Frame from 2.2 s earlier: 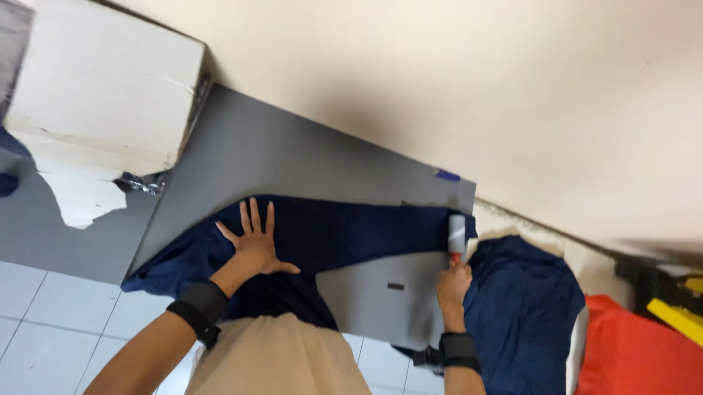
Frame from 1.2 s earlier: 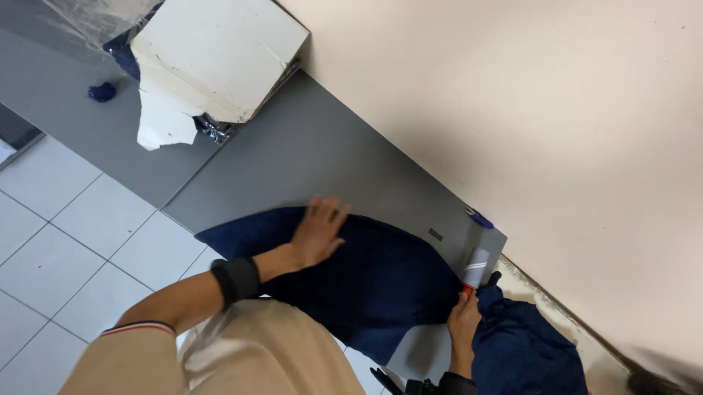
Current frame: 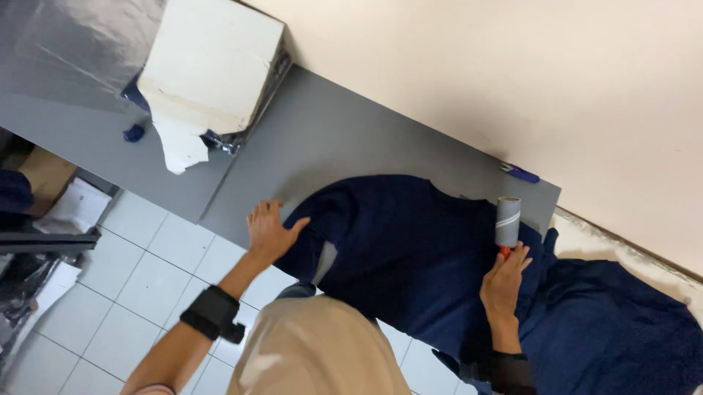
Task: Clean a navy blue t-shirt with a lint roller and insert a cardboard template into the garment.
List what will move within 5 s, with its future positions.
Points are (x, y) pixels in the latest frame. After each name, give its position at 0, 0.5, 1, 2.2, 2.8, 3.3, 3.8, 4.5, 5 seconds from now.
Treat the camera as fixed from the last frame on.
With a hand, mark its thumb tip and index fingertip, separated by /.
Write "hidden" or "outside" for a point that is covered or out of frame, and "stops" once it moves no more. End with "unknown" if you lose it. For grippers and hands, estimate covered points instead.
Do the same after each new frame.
lint roller with orange handle: (506, 228) (487, 216) (475, 220) (256, 223) (292, 207) (337, 198) (439, 215) (305, 213) (394, 231)
navy blue long-sleeve t-shirt: (423, 263) (421, 254) (438, 259) (390, 248) (345, 235) (346, 242) (349, 229) (359, 236) (368, 241)
left hand: (307, 216)/(285, 199) (262, 187)/(246, 168) (239, 211)/(229, 196) (214, 215)/(214, 204) (212, 210)/(214, 190) (205, 203)/(212, 188) (200, 209)/(213, 188) (211, 204)/(215, 188) (209, 203)/(215, 188)
right hand: (497, 253)/(517, 240) (488, 244)/(501, 227) (471, 251)/(488, 237) (263, 251)/(270, 249) (286, 235)/(295, 236) (328, 232)/(334, 234) (423, 243)/(430, 249) (297, 241)/(305, 246) (377, 254)/(382, 265)

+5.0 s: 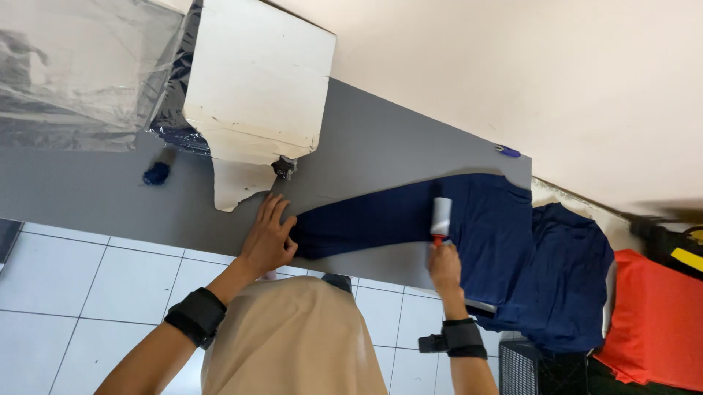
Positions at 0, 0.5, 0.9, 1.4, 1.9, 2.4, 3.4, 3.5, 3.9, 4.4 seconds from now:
lint roller with orange handle: (440, 222) (348, 232) (473, 242) (539, 233) (463, 191) (337, 257) (471, 266) (471, 262) (443, 259) (505, 148)
navy blue long-sleeve t-shirt: (489, 236) (486, 239) (500, 229) (495, 236) (498, 239) (415, 237) (389, 242) (381, 241) (350, 237) (389, 222)
left hand: (289, 239)/(292, 222) (284, 238)/(290, 221) (282, 237)/(288, 221) (283, 242)/(287, 225) (285, 255)/(293, 247) (336, 239)/(350, 226) (408, 216)/(410, 184) (397, 210)/(396, 178) (345, 191)/(331, 159) (349, 176)/(327, 149)
right hand: (432, 245)/(436, 253) (356, 261)/(361, 262) (458, 258)/(466, 268) (522, 252)/(521, 255) (458, 214)/(473, 203) (363, 267)/(350, 245) (461, 285)/(465, 285) (455, 288)/(463, 285) (447, 297)/(449, 278) (505, 184)/(515, 178)

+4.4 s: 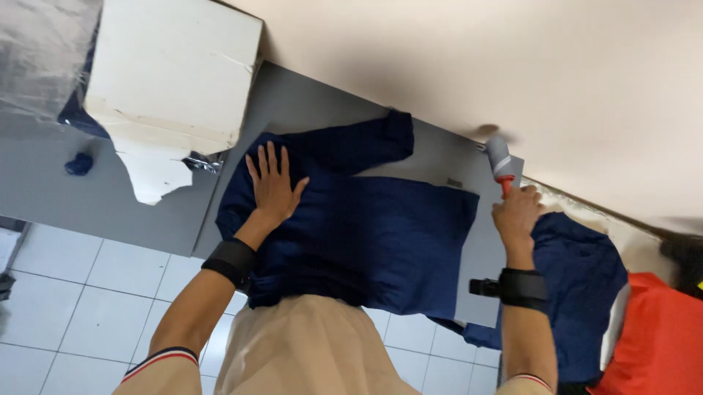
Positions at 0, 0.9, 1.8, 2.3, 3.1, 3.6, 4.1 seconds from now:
lint roller with orange handle: (501, 165) (508, 217) (540, 192) (463, 198) (379, 223) (399, 229) (443, 213)
navy blue long-sleeve t-shirt: (346, 236) (352, 240) (357, 248) (364, 239) (369, 234) (353, 247) (350, 244)
left hand: (307, 182)/(285, 153) (323, 88)/(316, 68) (324, 168)/(306, 133) (326, 188)/(312, 150) (301, 218)/(287, 180) (279, 247)/(267, 208) (273, 246)/(263, 206)
right hand: (497, 206)/(508, 201) (474, 229)/(483, 234) (496, 206)/(508, 211) (455, 217)/(472, 206) (381, 247)/(393, 250) (405, 261)/(413, 252) (439, 244)/(443, 241)

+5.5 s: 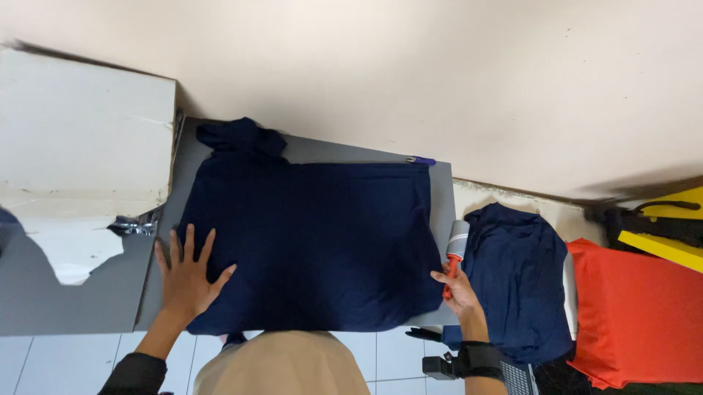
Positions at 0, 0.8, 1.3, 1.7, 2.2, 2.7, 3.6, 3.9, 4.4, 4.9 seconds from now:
lint roller with orange handle: (456, 253) (456, 275) (468, 250) (406, 188) (406, 169) (352, 323) (332, 297) (251, 325) (454, 280) (326, 288)
navy blue long-sleeve t-shirt: (313, 241) (317, 246) (323, 251) (326, 250) (325, 239) (323, 228) (325, 242) (313, 244) (312, 244) (318, 248)
left hand: (232, 268)/(211, 231) (230, 269)/(209, 232) (239, 254)/(217, 229) (274, 204)/(255, 172) (272, 177)/(247, 145) (264, 304)/(244, 268) (215, 299)/(218, 270) (199, 300)/(203, 272) (200, 295)/(206, 266) (202, 302)/(202, 275)
right hand: (433, 275)/(444, 269) (445, 315)/(457, 304) (450, 272)/(456, 275) (409, 210)/(415, 195) (413, 184)/(420, 175) (369, 340)/(375, 341) (335, 329)/(343, 328) (273, 351)/(282, 346) (440, 297)/(448, 304) (336, 321)/(344, 320)

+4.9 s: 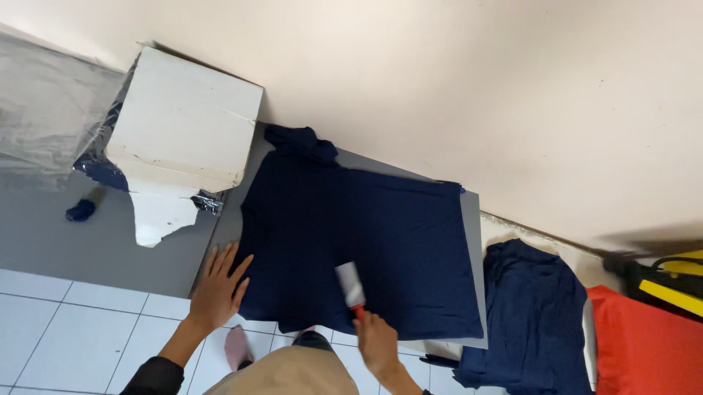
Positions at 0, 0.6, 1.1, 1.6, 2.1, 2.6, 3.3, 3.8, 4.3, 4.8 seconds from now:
lint roller with orange handle: (353, 290) (447, 229) (356, 205) (285, 215) (453, 228) (335, 244) (463, 289) (448, 283) (438, 282) (356, 318)
navy blue long-sleeve t-shirt: (357, 247) (356, 254) (368, 252) (349, 244) (338, 260) (355, 260) (345, 242) (345, 243) (352, 247) (375, 239)
left hand: (247, 281)/(251, 256) (245, 281)/(245, 260) (253, 282)/(251, 261) (239, 280)/(238, 260) (233, 286)/(234, 266) (239, 283)/(239, 264) (237, 276)/(236, 258) (240, 278)/(239, 259) (248, 281)/(227, 266) (338, 310)/(330, 304)
right hand: (360, 323)/(367, 323) (438, 250)/(446, 257) (353, 231)/(364, 232) (302, 240)/(312, 239) (437, 239)/(446, 250) (342, 271)/(354, 274) (448, 309)/(454, 324) (455, 287)/(465, 285) (432, 278)/(438, 280) (334, 328)/(349, 314)

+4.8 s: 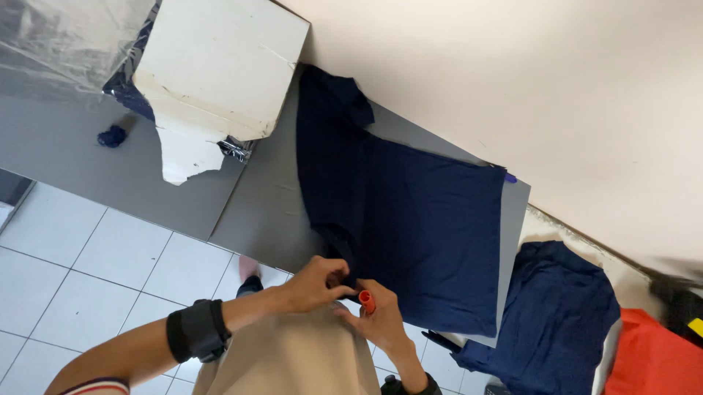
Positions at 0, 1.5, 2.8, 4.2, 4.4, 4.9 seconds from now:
lint roller with orange handle: (366, 301) hidden (481, 327) (532, 225) (483, 228) (497, 224)
navy blue long-sleeve t-shirt: (401, 225) (384, 340) (333, 251) (329, 249) (331, 251) (327, 243)
left hand: (349, 290)/(342, 282) (279, 361)/(287, 357) (330, 223)/(324, 214) (359, 246)/(341, 185) (379, 227)/(361, 179) (379, 223)/(349, 169)
right hand: (342, 307)/(360, 296) outside (464, 330)/(484, 331) (524, 230)/(534, 227) (478, 226)/(488, 221) (488, 225)/(503, 218)

